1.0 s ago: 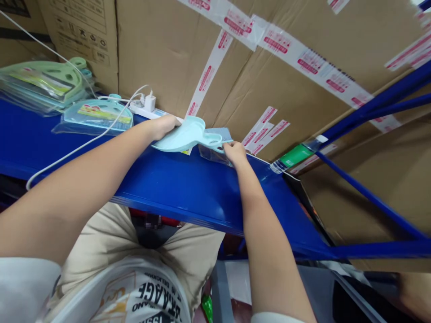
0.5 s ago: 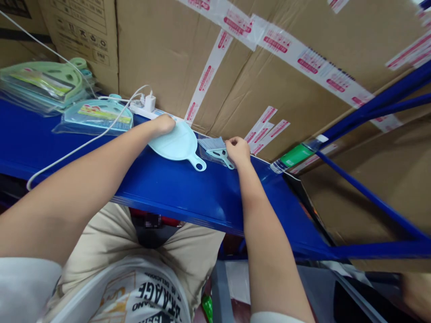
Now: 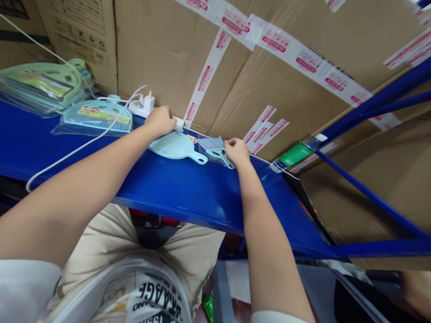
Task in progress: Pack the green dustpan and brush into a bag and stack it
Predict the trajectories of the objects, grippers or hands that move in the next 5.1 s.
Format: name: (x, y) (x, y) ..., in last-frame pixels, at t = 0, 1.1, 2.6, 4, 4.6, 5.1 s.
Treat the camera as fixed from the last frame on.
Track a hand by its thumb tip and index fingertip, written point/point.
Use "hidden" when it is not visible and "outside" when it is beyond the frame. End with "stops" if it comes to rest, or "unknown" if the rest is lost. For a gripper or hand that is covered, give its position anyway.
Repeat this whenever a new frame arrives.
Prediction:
light teal dustpan: (174, 146) (174, 146) (174, 146) (184, 123) (185, 124) (187, 124)
light teal hand brush: (215, 150) (217, 147) (167, 144) (185, 126) (187, 126) (189, 126)
left hand: (172, 124)/(173, 120) (174, 123)/(175, 122) (153, 99)/(157, 93) (186, 120)/(184, 112) (186, 121)/(187, 113) (190, 120)/(189, 112)
right hand: (224, 145)/(222, 147) (214, 160)/(216, 158) (187, 162)/(181, 156) (199, 138)/(202, 139) (199, 137)/(204, 145) (199, 138)/(206, 142)

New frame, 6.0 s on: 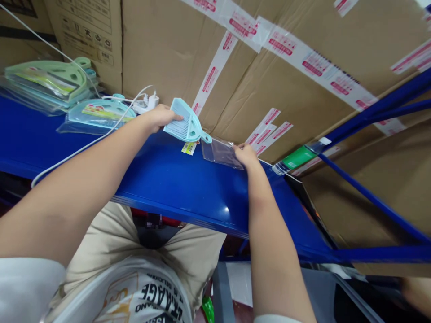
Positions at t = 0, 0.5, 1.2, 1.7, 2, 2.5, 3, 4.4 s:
light teal dustpan: (185, 123) (191, 123) (198, 123) (200, 124) (199, 125) (199, 124) (204, 130) (217, 154)
light teal hand brush: (187, 126) (193, 126) (200, 126) (202, 126) (201, 127) (200, 126) (207, 131) (219, 154)
clear plastic bag: (222, 153) (222, 153) (219, 138) (221, 138) (220, 140) (216, 140) (208, 134) (214, 154)
yellow paper label: (190, 147) (190, 147) (190, 147) (190, 147) (190, 147) (190, 147) (190, 147) (181, 142)
right hand: (230, 146)/(235, 148) (230, 153)/(230, 153) (231, 142)/(232, 135) (231, 137)/(232, 132) (234, 138)/(233, 132) (226, 135)/(229, 139) (232, 141)/(234, 140) (245, 144)/(239, 146)

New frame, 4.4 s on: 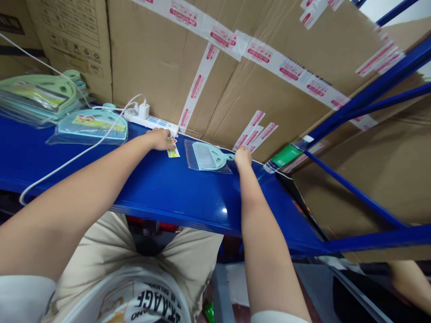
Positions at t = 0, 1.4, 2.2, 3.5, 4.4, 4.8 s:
yellow paper label: (172, 148) (174, 149) (176, 145) (199, 140) (198, 136) (196, 139)
left hand: (175, 148)/(169, 137) (175, 149)/(175, 139) (175, 147)/(183, 130) (199, 152)/(199, 131) (197, 143)/(196, 135) (196, 145)/(193, 138)
right hand: (235, 147)/(230, 149) (236, 141)/(227, 145) (224, 143)/(219, 144) (197, 137)/(198, 140) (197, 137)/(194, 126) (195, 140)/(193, 138)

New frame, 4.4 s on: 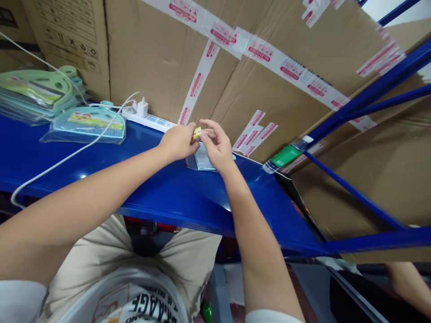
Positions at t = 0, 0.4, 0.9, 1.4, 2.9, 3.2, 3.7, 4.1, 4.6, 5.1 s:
yellow paper label: (197, 135) (195, 138) (196, 141) (199, 138) (197, 151) (196, 152) (182, 142) (182, 143) (182, 149) (180, 155)
left hand: (196, 142)/(194, 134) (195, 144)/(192, 137) (191, 147)/(191, 142) (184, 145)/(185, 141) (193, 135)/(194, 133) (202, 147)/(202, 142) (184, 137)/(184, 134) (185, 137)/(184, 133) (186, 144)/(185, 140) (186, 152)/(186, 149)
right hand: (195, 135)/(193, 125) (194, 139)/(192, 136) (192, 147)/(190, 141) (206, 143)/(206, 137) (209, 145)/(208, 141) (206, 148)/(203, 136) (197, 150)/(201, 149) (196, 156)/(196, 152) (198, 153)/(198, 150) (189, 153)/(191, 152)

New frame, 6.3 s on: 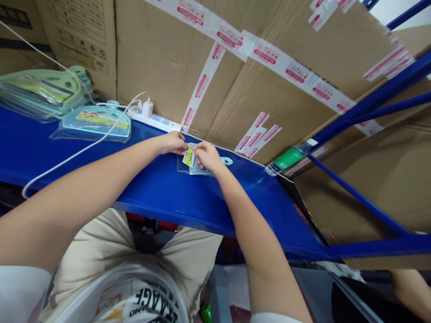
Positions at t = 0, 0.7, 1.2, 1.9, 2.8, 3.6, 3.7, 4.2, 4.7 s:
light teal hand brush: (201, 166) (207, 160) stops
yellow paper label: (189, 156) (194, 160) (196, 160) (200, 159) (200, 159) (200, 160) (200, 159) (202, 159) (204, 158)
left hand: (188, 152)/(188, 140) (191, 154)/(191, 143) (193, 155)/(197, 143) (195, 157)/(196, 145) (193, 158)/(196, 146) (193, 158)/(196, 147) (193, 157)/(196, 147) (187, 158)/(191, 150) (179, 142)/(180, 140)
right hand: (193, 154)/(193, 151) (214, 146)/(211, 145) (221, 155)/(218, 156) (220, 157)/(217, 157) (222, 156)/(222, 159) (222, 156)/(222, 158) (222, 156)/(222, 158) (223, 156)/(223, 157) (227, 157)/(226, 152)

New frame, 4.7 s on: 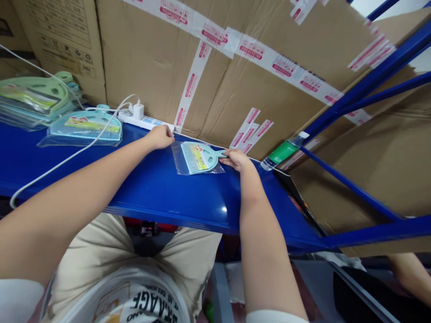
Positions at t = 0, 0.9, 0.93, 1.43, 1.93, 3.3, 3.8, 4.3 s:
light teal dustpan: (200, 158) (202, 145) (203, 145) (202, 144) (199, 145) hidden hidden (90, 121)
light teal hand brush: (203, 158) (205, 145) (205, 145) (205, 144) (202, 145) hidden hidden (92, 120)
clear plastic bag: (196, 159) (199, 147) (199, 147) (199, 146) (196, 146) hidden hidden (86, 123)
yellow paper label: (199, 158) (201, 144) (201, 144) (200, 143) (196, 144) hidden hidden (92, 120)
left hand: (172, 143)/(172, 141) (183, 137)/(185, 139) (183, 137)/(185, 138) (184, 126)/(183, 136) (190, 134)/(187, 139) unknown
right hand: (222, 156)/(220, 150) (225, 148)/(228, 139) (225, 148)/(228, 139) (226, 146)/(228, 138) (222, 145)/(224, 136) (230, 144)/(228, 141) (227, 145)/(225, 142) (224, 144)/(222, 143)

